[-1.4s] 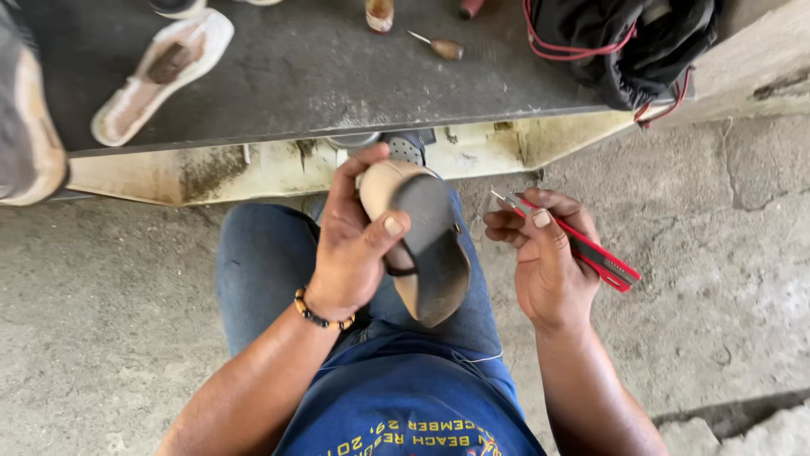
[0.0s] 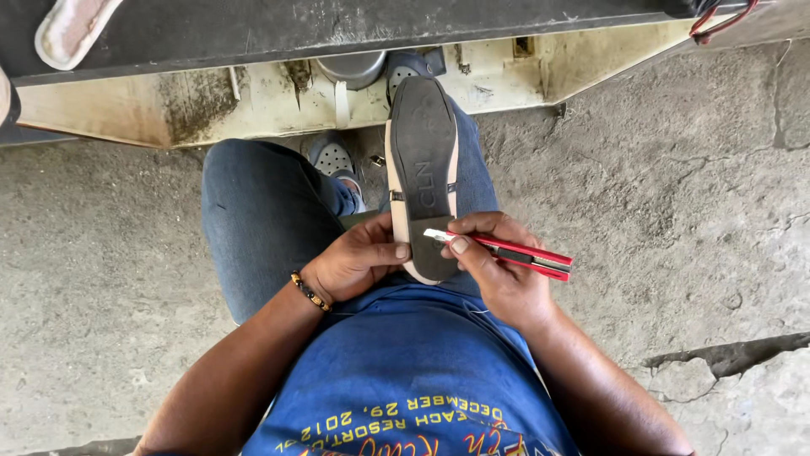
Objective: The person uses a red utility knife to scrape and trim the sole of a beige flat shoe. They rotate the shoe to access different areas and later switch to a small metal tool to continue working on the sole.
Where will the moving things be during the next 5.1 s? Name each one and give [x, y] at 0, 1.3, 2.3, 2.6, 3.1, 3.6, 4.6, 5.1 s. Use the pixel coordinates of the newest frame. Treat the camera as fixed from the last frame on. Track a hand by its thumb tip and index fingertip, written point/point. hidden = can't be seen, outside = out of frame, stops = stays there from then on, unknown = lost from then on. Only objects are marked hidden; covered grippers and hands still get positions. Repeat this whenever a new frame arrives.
beige flat shoe with dark sole: [423, 177] [417, 181] [418, 182] [420, 182] [422, 182] [424, 183] [443, 227] [439, 216]
red utility knife: [506, 252] [492, 255] [485, 265] [487, 271] [493, 282] [495, 291] [511, 228] [471, 202]
left hand: [416, 261]/[425, 231] [417, 253]/[415, 246] [424, 258]/[421, 249] [424, 262]/[419, 253] [421, 263]/[420, 254] [421, 262]/[420, 254] [418, 266]/[434, 246] [398, 253]/[387, 246]
right hand: [449, 245]/[449, 233] [447, 244]/[447, 233] [443, 247]/[440, 240] [448, 253]/[445, 247] [451, 263]/[448, 258] [452, 275]/[450, 269] [451, 216]/[446, 199] [425, 192]/[424, 179]

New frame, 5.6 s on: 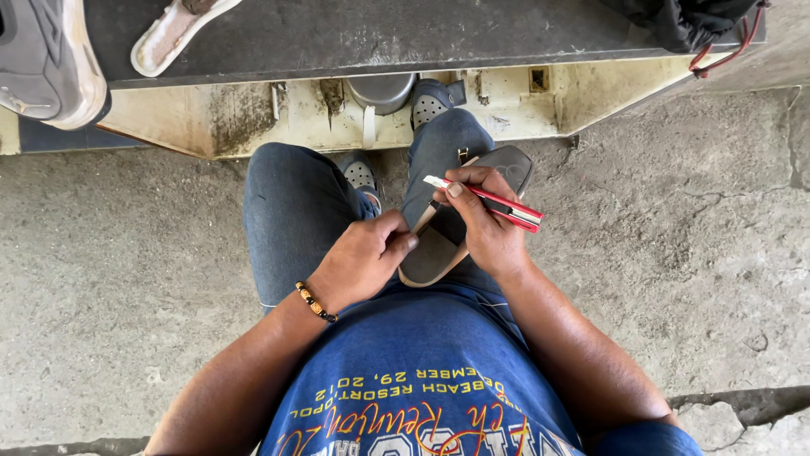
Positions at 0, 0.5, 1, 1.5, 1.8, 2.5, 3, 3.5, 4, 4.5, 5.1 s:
beige flat shoe with dark sole: [461, 219] [458, 222] [474, 210] [488, 214] stops
red utility knife: [491, 203] [491, 202] [515, 223] [509, 261] [508, 261] [507, 256] [507, 261] [509, 260] [504, 265] [503, 266] [499, 259]
left hand: [415, 247]/[409, 247] [383, 277]/[373, 282] [432, 256]/[426, 207] [439, 274]/[439, 224] [439, 274]/[443, 225] [437, 268]/[442, 226] [438, 269]/[443, 227] [438, 269]/[443, 227] [436, 271]/[442, 230] [435, 272]/[441, 232] [438, 282]/[439, 225]
right hand: [451, 191]/[451, 181] [452, 191]/[450, 182] [470, 212]/[470, 202] [466, 249]/[467, 240] [467, 249]/[467, 240] [467, 245]/[466, 238] [467, 248]/[466, 240] [468, 246]/[467, 240] [463, 254]/[461, 250] [463, 260]/[461, 253] [458, 255]/[454, 247]

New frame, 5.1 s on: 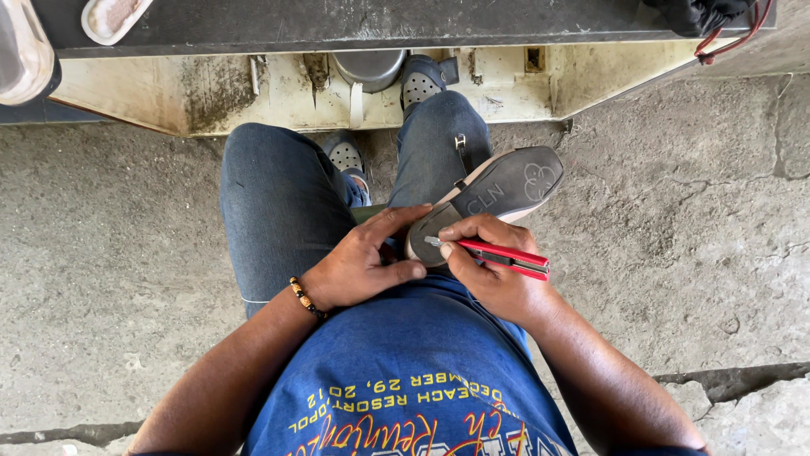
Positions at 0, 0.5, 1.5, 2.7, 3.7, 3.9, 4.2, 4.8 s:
beige flat shoe with dark sole: [483, 204] [483, 202] [436, 227] [404, 194] [360, 213] stops
red utility knife: [494, 255] [491, 249] [516, 198] [623, 181] [522, 199] [508, 221] [478, 218] [462, 216]
left hand: [428, 276]/[431, 215] [425, 267]/[426, 211] [377, 175]/[394, 137] [455, 168]/[467, 151] [356, 253]/[388, 190] [368, 223]/[386, 210] [377, 220]/[380, 215] [378, 219]/[379, 215]
right hand: [451, 249]/[446, 240] [449, 247]/[446, 238] [476, 185]/[467, 171] [593, 164]/[581, 150] [484, 201]/[475, 191] [452, 233]/[449, 211] [431, 229]/[426, 215] [414, 226]/[409, 214]

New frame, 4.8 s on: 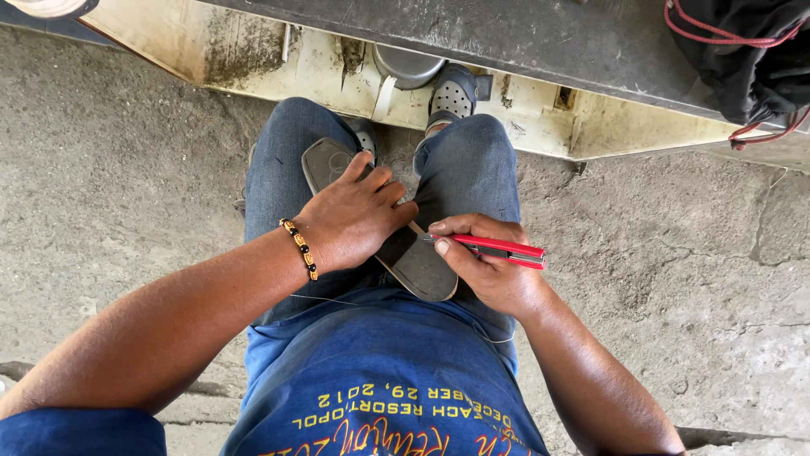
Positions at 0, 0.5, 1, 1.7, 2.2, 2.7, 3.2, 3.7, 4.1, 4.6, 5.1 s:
red utility knife: [491, 248] [488, 249] [498, 260] [516, 279] [530, 293] [554, 234] [551, 255] [550, 278] [552, 285] [543, 225] [543, 261]
left hand: [398, 227]/[400, 224] [392, 228]/[399, 226] [397, 232]/[400, 230] [403, 235]/[399, 227] [394, 226]/[395, 223] [403, 273]/[434, 204] [390, 263]/[415, 218] [392, 268]/[416, 219] [398, 255]/[415, 220] [411, 260]/[401, 216] [410, 267]/[403, 227]
right hand: [440, 247]/[437, 234] [440, 251]/[436, 238] [449, 261]/[445, 250] [468, 277]/[463, 265] [477, 284]/[472, 270] [498, 237]/[495, 225] [499, 247]/[499, 236] [503, 263]/[504, 251] [506, 266]/[508, 253] [496, 218]/[494, 207] [504, 244]/[503, 233]

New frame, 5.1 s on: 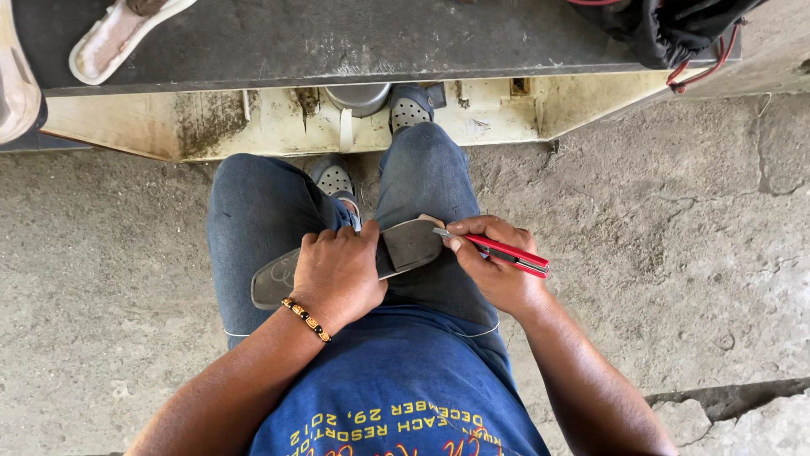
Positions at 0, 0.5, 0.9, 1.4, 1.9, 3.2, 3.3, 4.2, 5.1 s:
beige flat shoe with dark sole: [348, 262] [348, 263] [348, 239] [372, 243] [388, 245] [386, 245] [389, 238] [387, 287] [443, 225]
red utility knife: [499, 251] [495, 273] [496, 204] [485, 155] [501, 183] [499, 221] [511, 212] [503, 248] [469, 302]
left hand: [383, 286]/[368, 249] [386, 288]/[367, 248] [394, 259]/[354, 219] [422, 191]/[409, 188] [423, 201]/[419, 198] [426, 198]/[420, 194] [425, 192]/[417, 183] [353, 296]/[374, 272] [429, 251]/[424, 244]
right hand: [459, 243]/[454, 233] [459, 257]/[456, 248] [445, 200]/[445, 193] [438, 162]/[433, 154] [456, 181]/[454, 170] [467, 199]/[467, 191] [469, 191]/[468, 183] [458, 243]/[447, 230] [420, 290]/[420, 281]

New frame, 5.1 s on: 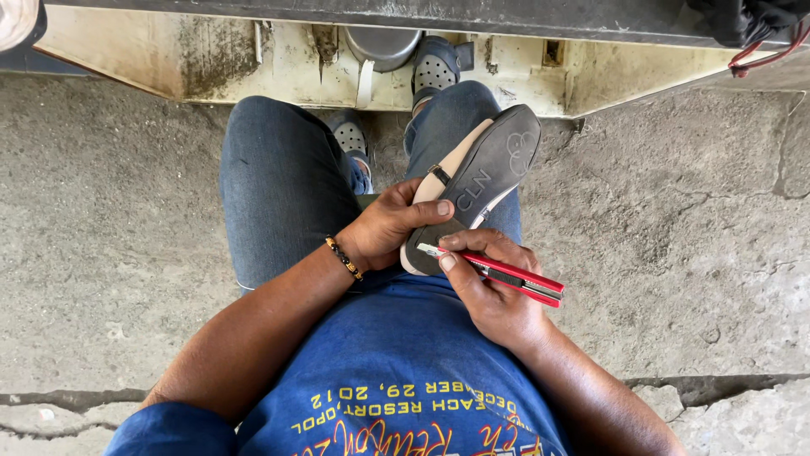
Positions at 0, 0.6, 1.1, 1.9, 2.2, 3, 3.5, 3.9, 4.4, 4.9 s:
beige flat shoe with dark sole: [471, 190] [470, 189] [470, 189] [470, 206] [471, 208] [471, 210] [469, 211] [464, 220] [476, 225] [485, 219]
red utility knife: [499, 272] [493, 279] [495, 281] [492, 263] [489, 263] [486, 271] [493, 269] [508, 230] [531, 227] [522, 210]
left hand: [453, 216]/[448, 208] [456, 218]/[448, 210] [455, 220]/[447, 212] [434, 228]/[444, 190] [436, 229]/[447, 193] [439, 231]/[448, 194] [434, 228]/[448, 198] [408, 203]/[420, 188] [402, 262]/[429, 211] [400, 242]/[404, 239]
right hand: [447, 256]/[448, 246] [446, 263]/[444, 255] [442, 270]/[442, 262] [439, 258]/[440, 246] [438, 254]/[440, 244] [434, 261]/[435, 252] [438, 269]/[436, 257] [463, 221]/[460, 209] [487, 213]/[484, 201] [481, 200]/[479, 189]

